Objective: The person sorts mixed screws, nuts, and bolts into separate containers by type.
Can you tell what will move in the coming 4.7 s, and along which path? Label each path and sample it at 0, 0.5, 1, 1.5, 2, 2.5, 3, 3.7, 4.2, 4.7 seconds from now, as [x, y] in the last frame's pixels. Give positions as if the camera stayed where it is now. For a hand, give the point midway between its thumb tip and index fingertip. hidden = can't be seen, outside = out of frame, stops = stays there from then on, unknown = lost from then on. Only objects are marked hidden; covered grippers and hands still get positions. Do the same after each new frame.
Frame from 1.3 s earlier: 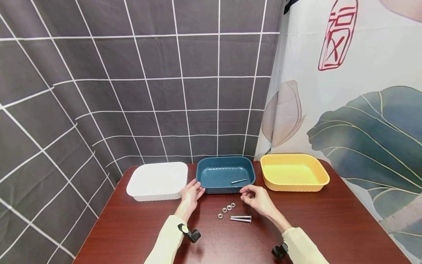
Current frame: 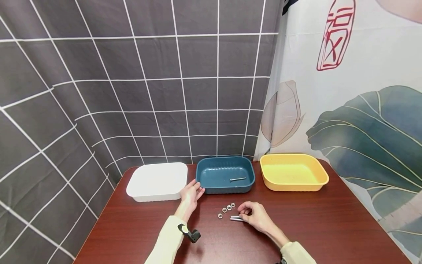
silver bolt: [239, 217] [239, 217] [239, 218] [239, 210] [237, 196] [232, 182] [229, 180] [227, 184] [220, 173] [220, 173]
right hand: [242, 216] [242, 218] [242, 220] [243, 212] [240, 198] [235, 184] [232, 182] [232, 179] [235, 176] [237, 185]

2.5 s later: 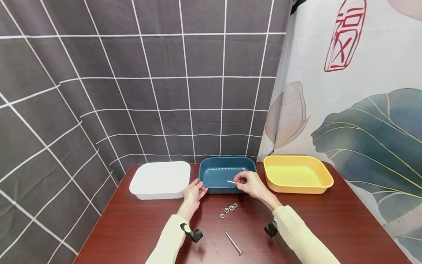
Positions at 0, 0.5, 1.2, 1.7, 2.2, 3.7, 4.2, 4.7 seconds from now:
silver bolt: [235, 183] [232, 180] [229, 184] [222, 173] stops
right hand: [238, 185] [235, 182] [235, 179] [238, 177] [240, 186] [236, 223] [234, 229] [235, 233]

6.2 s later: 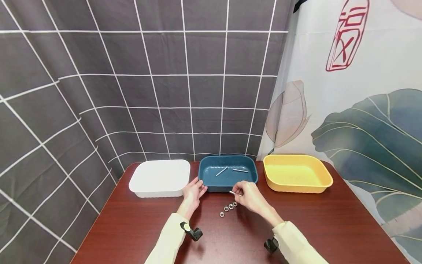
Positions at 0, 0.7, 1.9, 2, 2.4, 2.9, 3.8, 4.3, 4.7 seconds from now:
silver bolt: [236, 194] [231, 180] [221, 175] stops
left hand: [203, 180] [204, 180] [204, 180] [204, 180] [203, 180] [203, 180] [207, 198] [214, 205] [219, 208]
right hand: [238, 196] [233, 182] [236, 174] [237, 174] [249, 174] [263, 182] [302, 188] [328, 190] [344, 186]

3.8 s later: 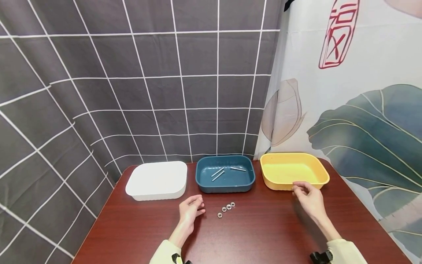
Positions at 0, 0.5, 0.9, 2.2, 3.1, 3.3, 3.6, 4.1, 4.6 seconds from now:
silver hex nut: [220, 215] [220, 215] [220, 215] [220, 215] [220, 215] [220, 215] [219, 215] [221, 213] [234, 197]
left hand: [204, 199] [211, 206] [216, 208] [221, 213] [224, 216] [224, 216] [225, 217] [226, 214] [240, 198]
right hand: [298, 186] [325, 187] [340, 184] unknown

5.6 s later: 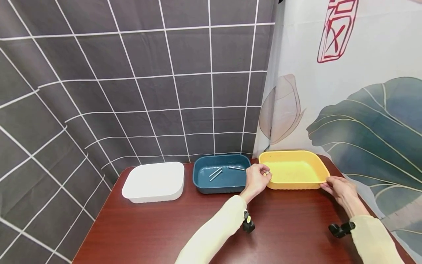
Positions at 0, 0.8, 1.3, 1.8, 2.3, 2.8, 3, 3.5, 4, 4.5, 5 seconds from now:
silver hex nut: [267, 173] [275, 175] [273, 177] [270, 179] stops
left hand: [274, 173] [282, 174] [277, 171] [260, 175] [240, 190] [226, 202] [224, 204] [223, 208] [224, 210] stops

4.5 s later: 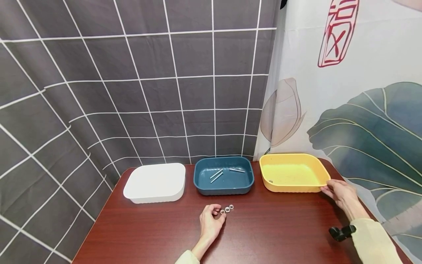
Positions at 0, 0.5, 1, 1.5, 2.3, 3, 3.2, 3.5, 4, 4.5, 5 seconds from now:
silver hex nut: [223, 211] [223, 211] [223, 212] [222, 212] [222, 212] [232, 205] [235, 200] [243, 190] [255, 181] [268, 178] [271, 176]
left hand: [226, 213] [226, 214] [226, 214] [227, 214] [227, 214] [238, 206] [241, 201] [249, 192] [261, 182] [274, 177] [278, 177]

